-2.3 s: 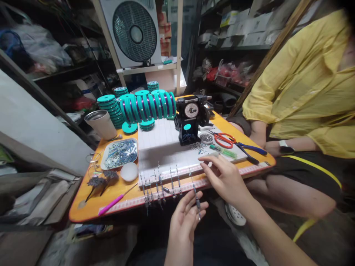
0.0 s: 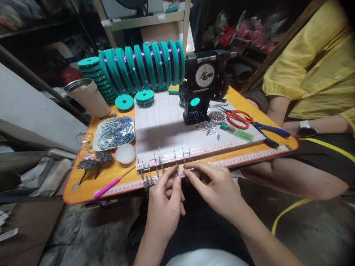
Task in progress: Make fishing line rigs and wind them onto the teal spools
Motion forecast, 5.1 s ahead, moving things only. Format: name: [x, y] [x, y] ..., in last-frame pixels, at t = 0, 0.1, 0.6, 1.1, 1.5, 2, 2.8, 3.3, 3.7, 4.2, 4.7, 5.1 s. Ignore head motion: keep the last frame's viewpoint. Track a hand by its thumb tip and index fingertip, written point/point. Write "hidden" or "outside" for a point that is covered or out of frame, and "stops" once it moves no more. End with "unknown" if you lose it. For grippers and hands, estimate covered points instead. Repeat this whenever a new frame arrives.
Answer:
row of teal spools on the winder shaft: [143, 66] [143, 66] [143, 66] [144, 66] [142, 74] [145, 77] [145, 78] [146, 83] stops
fishing line rig with dark sinker: [185, 168] [184, 168] [177, 104] stops
fishing line rig with dark sinker: [177, 171] [177, 172] [166, 93] stops
left hand: [181, 176]/[179, 169] [179, 178]/[175, 167] [120, 92]/[125, 67] [146, 36]/[145, 44] [144, 27]/[141, 57] [148, 30]/[144, 62] [156, 28]/[154, 54] [154, 35]/[151, 57] [157, 36]/[153, 59] [157, 36]/[153, 58] [157, 36]/[152, 57] [152, 43]/[152, 62]
right hand: [186, 173]/[184, 170] [187, 171]/[184, 168] [215, 98]/[217, 67] [148, 20]/[143, 31] [144, 16]/[145, 41] [146, 24]/[156, 48] [159, 13]/[151, 24] [193, 34]/[183, 25] [175, 77]/[162, 60] [172, 69]/[164, 67] [166, 64]/[165, 68] [146, 34]/[148, 40]

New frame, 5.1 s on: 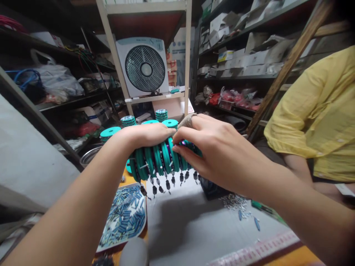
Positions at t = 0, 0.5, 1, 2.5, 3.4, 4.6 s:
row of teal spools on the winder shaft: [163, 159] [165, 156] [166, 158] [170, 156] stops
left hand: [177, 134]/[173, 143] [179, 134]/[183, 136] [186, 145]/[181, 146] [187, 141]/[180, 144] [181, 146]/[175, 146] [187, 137]/[181, 140]
right hand: [181, 144]/[180, 144] [183, 137]/[178, 140] [196, 154]/[196, 157] [184, 183]/[185, 207] [188, 187]/[189, 209] [219, 188]/[211, 170]

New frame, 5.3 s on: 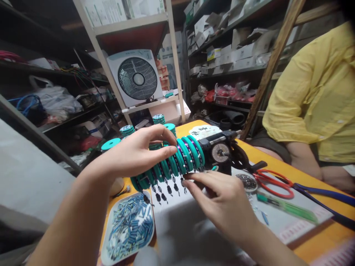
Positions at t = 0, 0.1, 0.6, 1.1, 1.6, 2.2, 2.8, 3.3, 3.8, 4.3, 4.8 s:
row of teal spools on the winder shaft: [168, 164] [173, 162] [177, 159] [174, 159] stops
fishing line rig with dark sinker: [184, 183] [183, 183] [186, 185] [190, 186] stops
left hand: [179, 149]/[178, 148] [177, 147]/[177, 149] [167, 154]/[178, 151] [174, 158]/[177, 152] [179, 168]/[185, 168] [179, 168]/[182, 164] [178, 166]/[181, 169] [175, 167]/[182, 169] [170, 167]/[178, 157] [171, 158]/[172, 157] [172, 168]/[182, 165]
right hand: [187, 182]/[185, 182] [182, 182]/[180, 185] [184, 186]/[185, 193] [188, 191]/[191, 196] [194, 189]/[192, 192] [195, 189]/[193, 193] [196, 189]/[193, 194] [194, 188]/[193, 194] [192, 190]/[191, 195] [191, 189]/[189, 194] [191, 188]/[190, 196]

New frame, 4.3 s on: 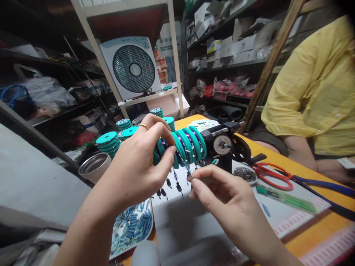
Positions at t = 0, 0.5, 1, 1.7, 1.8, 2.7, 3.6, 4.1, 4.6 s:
fishing line rig with dark sinker: [190, 179] [191, 179] [192, 179] [193, 179] [193, 179] [187, 180] [185, 173] [185, 175] [196, 172]
left hand: [172, 149]/[173, 148] [173, 160]/[183, 156] [177, 159]/[182, 162] [175, 161]/[184, 161] [175, 160]/[185, 160] [168, 157]/[182, 151] [168, 139]/[176, 137] [175, 143]/[176, 137] [172, 149]/[182, 147]
right hand: [193, 181]/[191, 186] [194, 180]/[192, 189] [195, 180]/[193, 188] [194, 179]/[191, 186] [194, 179]/[192, 186] [186, 179]/[186, 192] [185, 173]/[186, 179] [186, 177]/[184, 180] [195, 159]/[186, 170]

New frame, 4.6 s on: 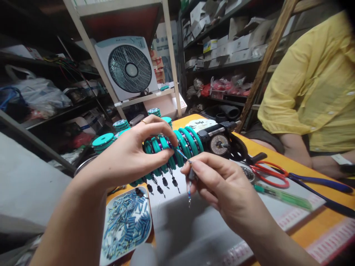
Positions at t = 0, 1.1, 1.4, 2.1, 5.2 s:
row of teal spools on the winder shaft: [168, 154] [163, 154] [167, 151] [168, 154] [172, 143]
fishing line rig with dark sinker: [192, 174] [200, 168] [197, 180] [185, 185] hidden
left hand: [169, 151]/[178, 149] [171, 148]/[176, 147] [169, 153]/[176, 152] [162, 145]/[173, 144] [171, 156]/[178, 125]
right hand: [191, 161]/[182, 172] [194, 150]/[187, 171] [192, 163]/[185, 183] [182, 170]/[176, 186] unknown

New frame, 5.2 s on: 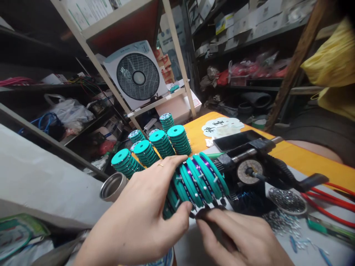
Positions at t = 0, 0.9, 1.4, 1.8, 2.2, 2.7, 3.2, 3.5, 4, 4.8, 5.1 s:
row of teal spools on the winder shaft: [186, 185] [183, 185] [180, 185] [183, 184] [180, 190] [180, 190] [181, 192] [176, 195] [173, 196] [178, 193] [176, 193]
left hand: [186, 202]/[192, 159] [191, 198]/[190, 165] [188, 195]/[191, 173] [191, 195]/[191, 163] [191, 203]/[195, 164] [187, 202]/[188, 173] [180, 191]/[191, 176] [176, 170]/[181, 170] [180, 168]/[178, 173] [165, 169]/[175, 165] [165, 174]/[175, 170]

